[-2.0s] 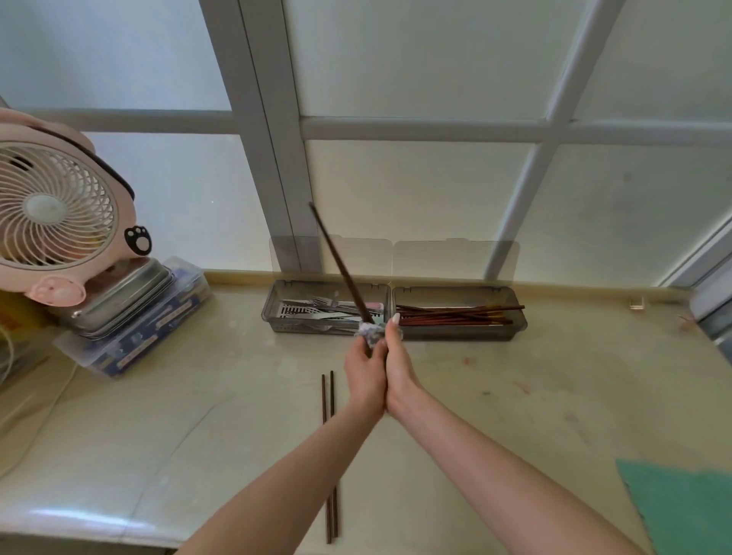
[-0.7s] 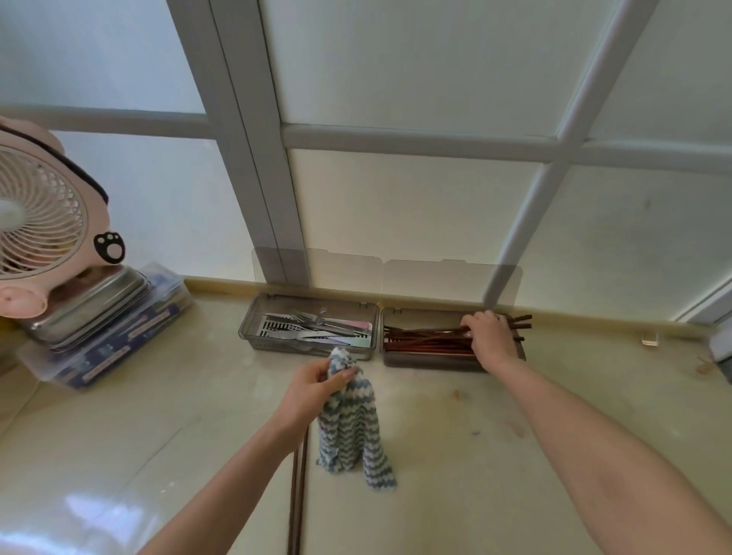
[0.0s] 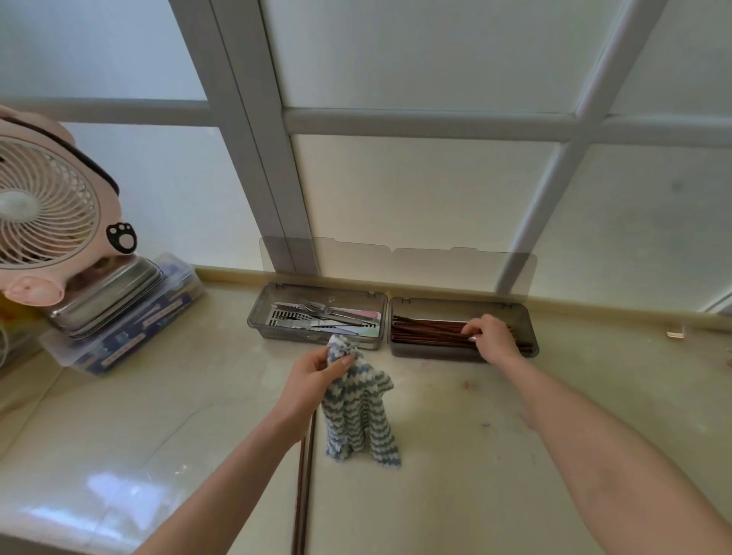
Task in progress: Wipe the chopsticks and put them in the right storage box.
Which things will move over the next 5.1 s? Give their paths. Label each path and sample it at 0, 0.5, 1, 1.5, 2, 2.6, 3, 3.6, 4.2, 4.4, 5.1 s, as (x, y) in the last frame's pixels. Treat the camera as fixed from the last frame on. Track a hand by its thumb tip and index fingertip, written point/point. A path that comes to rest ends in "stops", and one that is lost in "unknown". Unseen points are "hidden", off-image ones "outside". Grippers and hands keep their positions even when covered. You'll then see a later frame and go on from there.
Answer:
pair of dark wooden chopsticks: (305, 471) (305, 471) (306, 477) (319, 481) (292, 440) (360, 414) (321, 341) (313, 346) (295, 344) (287, 342) (286, 341)
grey and white striped cloth: (358, 403) (340, 386) (237, 364) (211, 408) (268, 410) (322, 395) (303, 334) (283, 342) (340, 425) (322, 425) (227, 313)
left hand: (353, 358)/(358, 363) (314, 338)/(325, 340) (201, 329)/(214, 330) (158, 378)/(195, 372) (262, 373)/(298, 385) (328, 346)/(337, 352) (289, 304)/(296, 308) (257, 281)/(257, 286) (322, 366)/(325, 366) (316, 358)/(311, 359) (217, 272)/(207, 290)
right hand: (483, 336)/(465, 336) (446, 320)/(449, 317) (305, 430)/(318, 418) (307, 446)/(310, 434) (276, 403)/(270, 394) (319, 379)/(312, 394) (358, 387)/(343, 385) (350, 386)/(332, 397) (331, 384)/(334, 387) (320, 384)/(323, 399) (310, 370)/(309, 391)

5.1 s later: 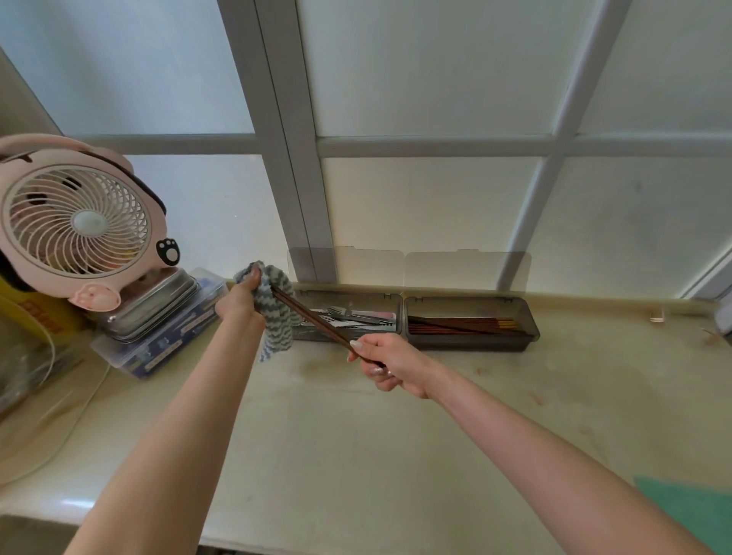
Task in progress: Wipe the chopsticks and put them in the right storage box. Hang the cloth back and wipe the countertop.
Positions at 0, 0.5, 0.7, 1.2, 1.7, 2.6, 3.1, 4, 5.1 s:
pair of dark wooden chopsticks: (326, 327) (333, 321) (326, 318) (313, 331) (359, 287) (452, 296) (467, 325) hidden hidden
grey and white striped cloth: (273, 307) (382, 386) (366, 375) (379, 379) (373, 383) (390, 391) (399, 366) (411, 365) (325, 330)
translucent grey cutlery box lid: (347, 269) (347, 269) (347, 269) (347, 269) (347, 269) (347, 269) (347, 269) (347, 269) (351, 300)
left hand: (267, 270)/(254, 288) (358, 332)/(366, 339) (343, 322)/(348, 328) (348, 330)/(358, 331) (386, 349)/(377, 346) (395, 352)/(398, 365) (394, 331)/(398, 342) (411, 327)/(413, 338) (325, 289)/(323, 290)
right hand: (353, 345)/(354, 361) (361, 346)/(358, 361) (373, 352)/(357, 355) (372, 331)/(372, 334) (383, 323)/(381, 312) (466, 308)/(461, 306) (480, 332)/(478, 322) (468, 309)/(467, 295) (372, 255)/(375, 263)

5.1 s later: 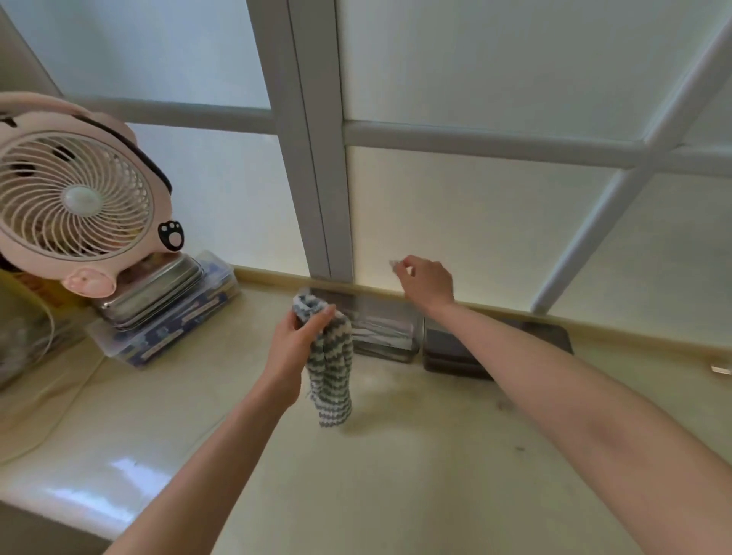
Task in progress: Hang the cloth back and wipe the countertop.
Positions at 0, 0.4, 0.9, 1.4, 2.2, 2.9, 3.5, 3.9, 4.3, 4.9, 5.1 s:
grey and white striped cloth: (329, 358) (335, 278) (399, 172) (356, 159) outside outside hidden hidden hidden hidden hidden
green and grey cleaning rag: outside outside outside outside outside outside outside outside outside (592, 517) (523, 499)
translucent grey cutlery box lid: (366, 303) (360, 318) stops
left hand: (334, 309)/(333, 308) (340, 184)/(340, 194) (361, 126)/(374, 136) (432, 74)/(430, 72) outside (422, 176)/(420, 163) outside outside outside outside outside
right hand: (394, 263)/(396, 271) (361, 212)/(356, 229) (481, 10)/(480, 21) (420, 104)/(419, 13) outside (478, 167)/(464, 153) outside outside outside (556, 484)/(563, 452) (488, 479)/(491, 445)

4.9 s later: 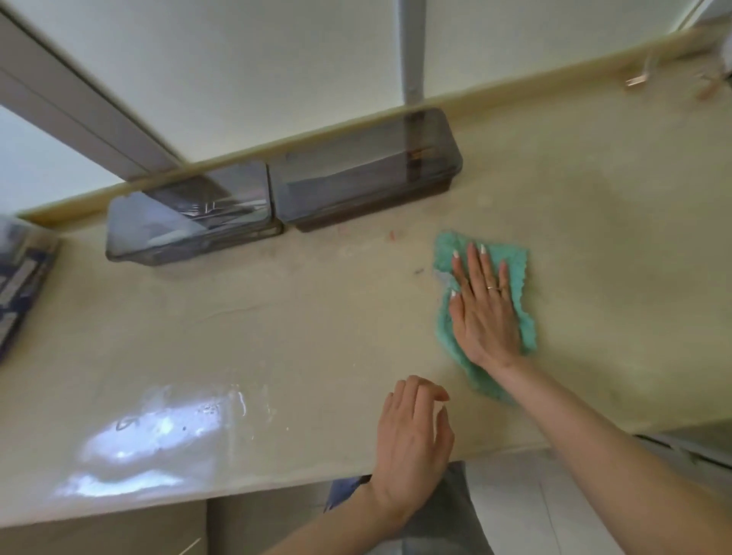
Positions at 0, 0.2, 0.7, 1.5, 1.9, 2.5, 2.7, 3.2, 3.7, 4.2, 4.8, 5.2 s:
green and grey cleaning rag: (485, 311) (415, 325) (318, 346) (263, 429) (277, 433) (327, 421) (346, 417) (399, 410) (475, 416) (521, 407) (483, 396) (448, 378)
left hand: (439, 413)/(445, 401) (403, 424)/(413, 408) (283, 424)/(279, 416) (216, 400)/(202, 395) (223, 405)/(225, 405) (224, 408)/(210, 387) (229, 407)/(209, 387) (253, 413)/(206, 388) (252, 411)/(207, 391) (402, 384)/(389, 357) (497, 372)/(486, 341) (401, 355)/(373, 304)
right hand: (457, 292)/(463, 256) (388, 317)/(389, 281) (279, 346)/(278, 313) (236, 481)/(238, 465) (251, 477)/(233, 453) (331, 462)/(303, 437) (356, 454)/(327, 430) (418, 440)/(388, 423) (496, 442)/(464, 430) (554, 392)/(553, 401) (498, 392)/(485, 335) (484, 371)/(469, 324)

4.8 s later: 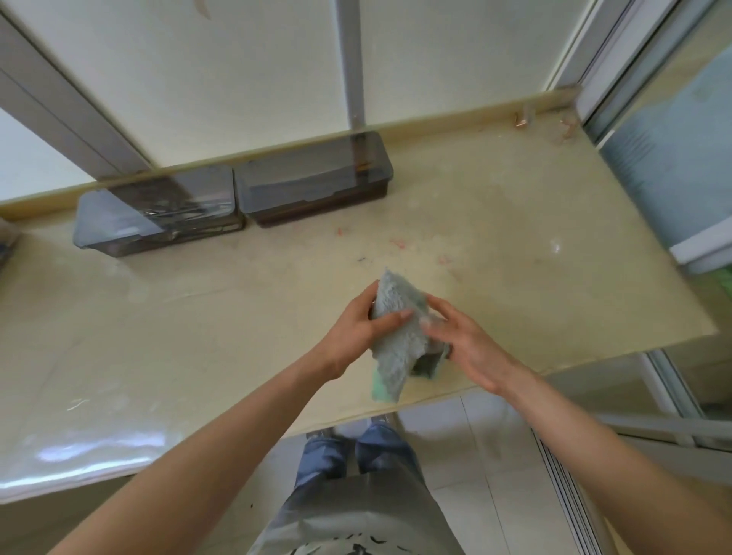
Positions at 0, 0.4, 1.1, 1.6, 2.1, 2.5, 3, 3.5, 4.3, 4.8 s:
green and grey cleaning rag: (403, 334) (383, 337) (338, 290) (116, 328) (96, 437) (88, 294) outside (57, 453) (352, 252) (489, 271)
left hand: (411, 312)/(406, 295) (345, 324)/(322, 281) (199, 388)/(189, 368) (15, 435)/(8, 416) outside outside outside outside (172, 354)/(189, 344) (188, 344)/(204, 336)
right hand: (412, 326)/(409, 297) (411, 331)/(398, 292) (313, 287)/(317, 263) (71, 337)/(60, 313) (68, 457)/(52, 444) (44, 299)/(47, 268) outside (42, 518)/(19, 495) (347, 253)/(343, 232) (489, 280)/(493, 264)

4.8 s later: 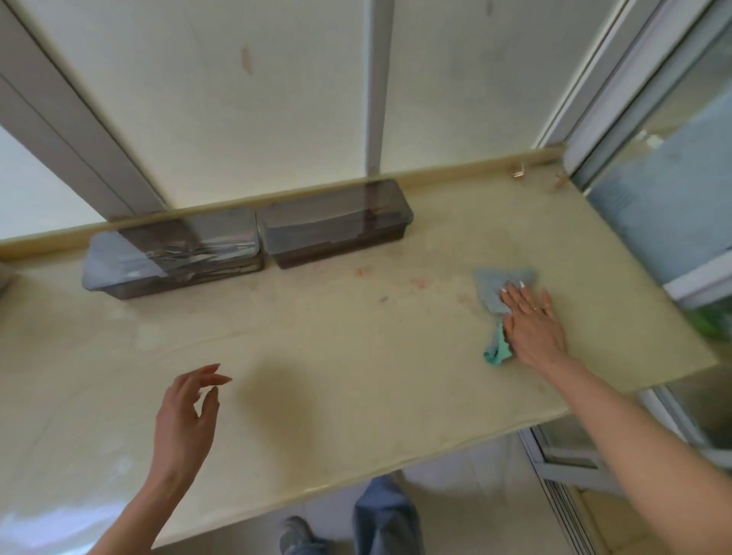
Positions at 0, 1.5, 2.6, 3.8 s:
green and grey cleaning rag: (506, 309) (473, 398) (593, 377) (616, 343)
left hand: (212, 393)/(231, 383) (323, 384)/(332, 380) (589, 355)/(580, 349) (557, 314)/(546, 312)
right hand: (508, 317)/(508, 303) (451, 415)/(459, 381) (603, 380)/(609, 370) (646, 303)/(641, 284)

